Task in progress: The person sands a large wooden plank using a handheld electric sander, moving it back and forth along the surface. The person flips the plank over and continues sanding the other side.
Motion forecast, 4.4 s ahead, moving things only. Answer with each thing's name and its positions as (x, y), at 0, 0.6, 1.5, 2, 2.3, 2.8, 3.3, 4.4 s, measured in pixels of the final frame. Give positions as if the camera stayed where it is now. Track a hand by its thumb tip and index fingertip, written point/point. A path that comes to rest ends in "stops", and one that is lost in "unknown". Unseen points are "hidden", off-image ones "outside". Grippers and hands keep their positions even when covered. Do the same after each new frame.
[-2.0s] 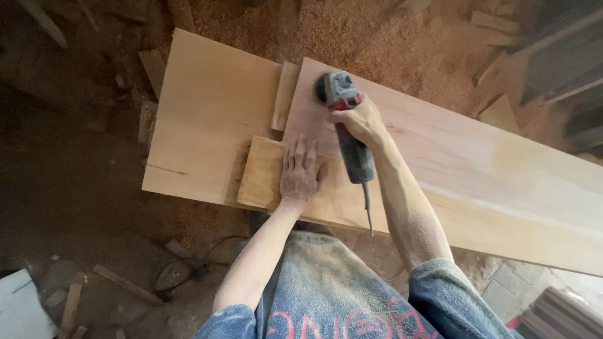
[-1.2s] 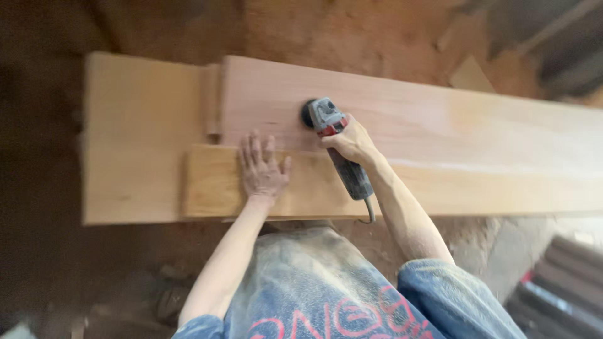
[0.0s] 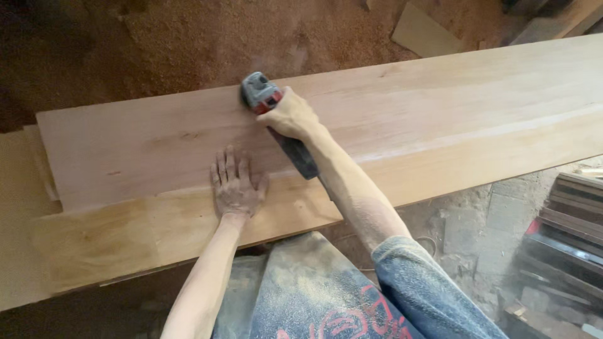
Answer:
gray and red corded electric sander: (279, 123) (333, 103) (222, 118) (293, 101) (348, 95) (429, 90) (311, 90) (423, 103)
left hand: (265, 177)/(244, 152) (262, 172)/(243, 151) (264, 172)/(249, 153) (265, 166)/(243, 140) (291, 166)/(270, 136) (255, 162)/(234, 132) (258, 165)/(235, 139) (256, 166)/(237, 137)
right hand: (262, 121)/(281, 101) (314, 98)/(321, 83) (200, 118)/(217, 97) (274, 98)/(286, 87) (330, 90)/(337, 80) (414, 77)/(421, 75) (290, 84)/(302, 70) (410, 88)/(415, 88)

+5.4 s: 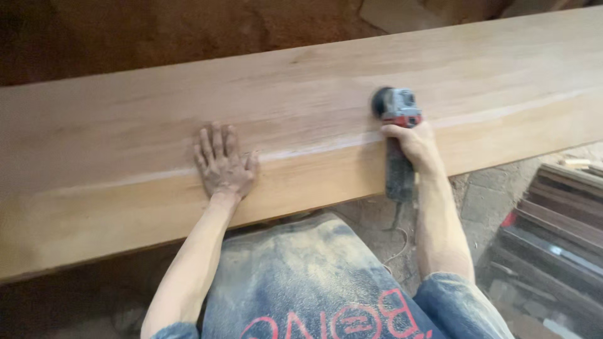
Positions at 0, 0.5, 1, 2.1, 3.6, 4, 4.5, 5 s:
gray and red corded electric sander: (399, 142) (313, 186) (274, 178) (367, 80) (231, 201) (296, 206) (255, 211) (212, 229)
left hand: (255, 155)/(228, 126) (227, 171)/(203, 146) (197, 173)/(168, 153) (222, 149)/(192, 126) (145, 193)/(115, 174) (154, 184)/(110, 163) (156, 172)/(114, 152) (159, 180)/(148, 155)
right hand: (383, 129)/(395, 119) (295, 186)/(308, 168) (252, 179)/(277, 152) (348, 72)/(361, 58) (213, 208)/(230, 174) (280, 206)/(299, 185) (237, 212)/(259, 190) (193, 236)/(216, 202)

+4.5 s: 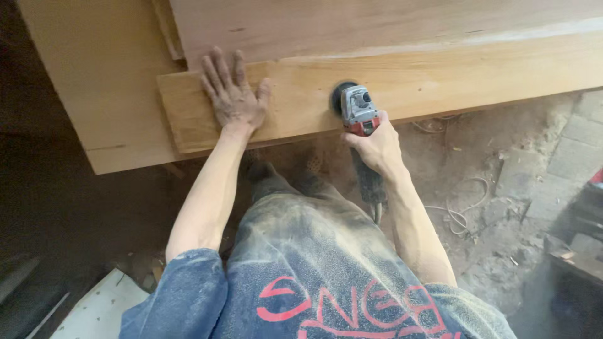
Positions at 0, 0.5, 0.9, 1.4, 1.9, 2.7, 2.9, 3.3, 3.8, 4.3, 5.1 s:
gray and red corded electric sander: (363, 141) (319, 150) (355, 160) (327, 167) (319, 160) (284, 135) (298, 130) (325, 122) (316, 118) (355, 116) (392, 106)
left hand: (267, 80)/(236, 49) (269, 89)/(264, 60) (265, 88)/(261, 61) (266, 88)/(262, 59) (245, 75)/(238, 49) (220, 106)/(222, 96) (238, 101)/(232, 87) (254, 100)/(238, 81) (266, 102)/(239, 82) (271, 98)/(241, 81) (281, 104)/(255, 78)
right hand: (346, 138)/(371, 119) (301, 152)/(326, 123) (338, 155)/(361, 136) (314, 172)/(338, 143) (306, 164)/(325, 134) (264, 142)/(286, 115) (280, 133)/(300, 111) (307, 121)/(324, 103) (298, 119)/(319, 95) (335, 112)/(354, 96) (376, 99)/(388, 86)

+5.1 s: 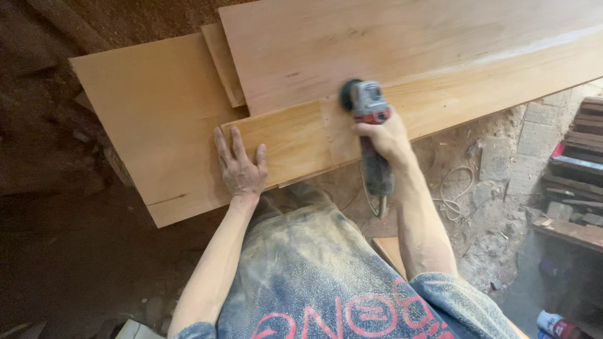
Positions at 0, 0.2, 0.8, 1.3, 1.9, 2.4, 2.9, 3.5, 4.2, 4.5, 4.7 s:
gray and red corded electric sander: (371, 135) (377, 133) (282, 144) (285, 207) (381, 208) (369, 196) (365, 194) (402, 173) (365, 180) (369, 177) (357, 173)
left hand: (262, 146)/(233, 127) (248, 145)/(226, 128) (220, 146)/(209, 131) (215, 155)/(203, 140) (285, 150)/(273, 123) (290, 155)/(275, 124) (293, 157)/(276, 124) (291, 159)/(275, 127) (295, 154)/(277, 128) (302, 157)/(278, 127) (303, 158)/(278, 125)
right hand: (356, 130)/(364, 115) (362, 125)/(366, 114) (263, 147)/(277, 131) (272, 223)/(285, 180) (365, 206)/(380, 188) (355, 202)/(371, 181) (357, 203)/(373, 176) (388, 170)/(402, 154) (348, 181)/(364, 161) (350, 176)/(365, 159) (341, 173)/(357, 153)

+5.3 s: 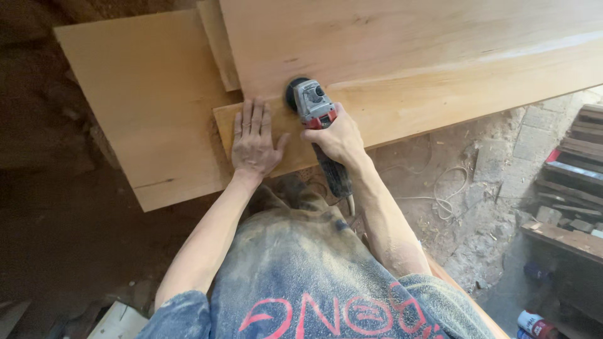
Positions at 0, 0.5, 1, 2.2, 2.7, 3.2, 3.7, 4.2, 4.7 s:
gray and red corded electric sander: (322, 135) (399, 109) (302, 111) (334, 23) (373, 111) (424, 157) (509, 154) (415, 150) (500, 131)
left hand: (287, 135)/(264, 103) (287, 131)/(266, 99) (263, 116)/(236, 96) (277, 123)/(256, 99) (286, 127)/(265, 100) (328, 142)/(322, 105) (342, 136)/(330, 97) (350, 138)/(336, 100) (353, 142)/(336, 104)
right hand: (307, 135)/(325, 115) (386, 97)/(391, 89) (281, 113)/(300, 89) (311, 13)/outside (357, 106)/(364, 93) (413, 157)/(426, 144) (503, 141)/(510, 134) (407, 152)/(419, 130) (492, 116)/(497, 109)

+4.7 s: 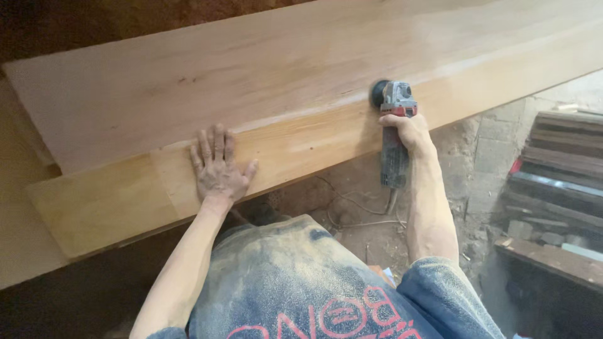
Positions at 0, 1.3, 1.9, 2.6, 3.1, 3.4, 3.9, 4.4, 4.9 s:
gray and red corded electric sander: (396, 132) (306, 121) (255, 118) (417, 74) (327, 196) (375, 185) (391, 162) (280, 179) (200, 197)
left hand: (255, 164)/(227, 127) (214, 148)/(176, 120) (215, 138)/(173, 110) (213, 143)/(183, 116) (225, 138)/(191, 107) (254, 164)/(233, 130) (245, 171)/(221, 142) (191, 189)/(157, 171) (142, 186)/(111, 169)
right hand: (383, 119)/(390, 111) (287, 115)/(296, 104) (237, 120)/(258, 95) (401, 55)/(406, 54) (316, 205)/(331, 174) (360, 186)/(378, 169) (375, 156)/(384, 145) (264, 184)/(277, 160) (183, 210)/(196, 174)

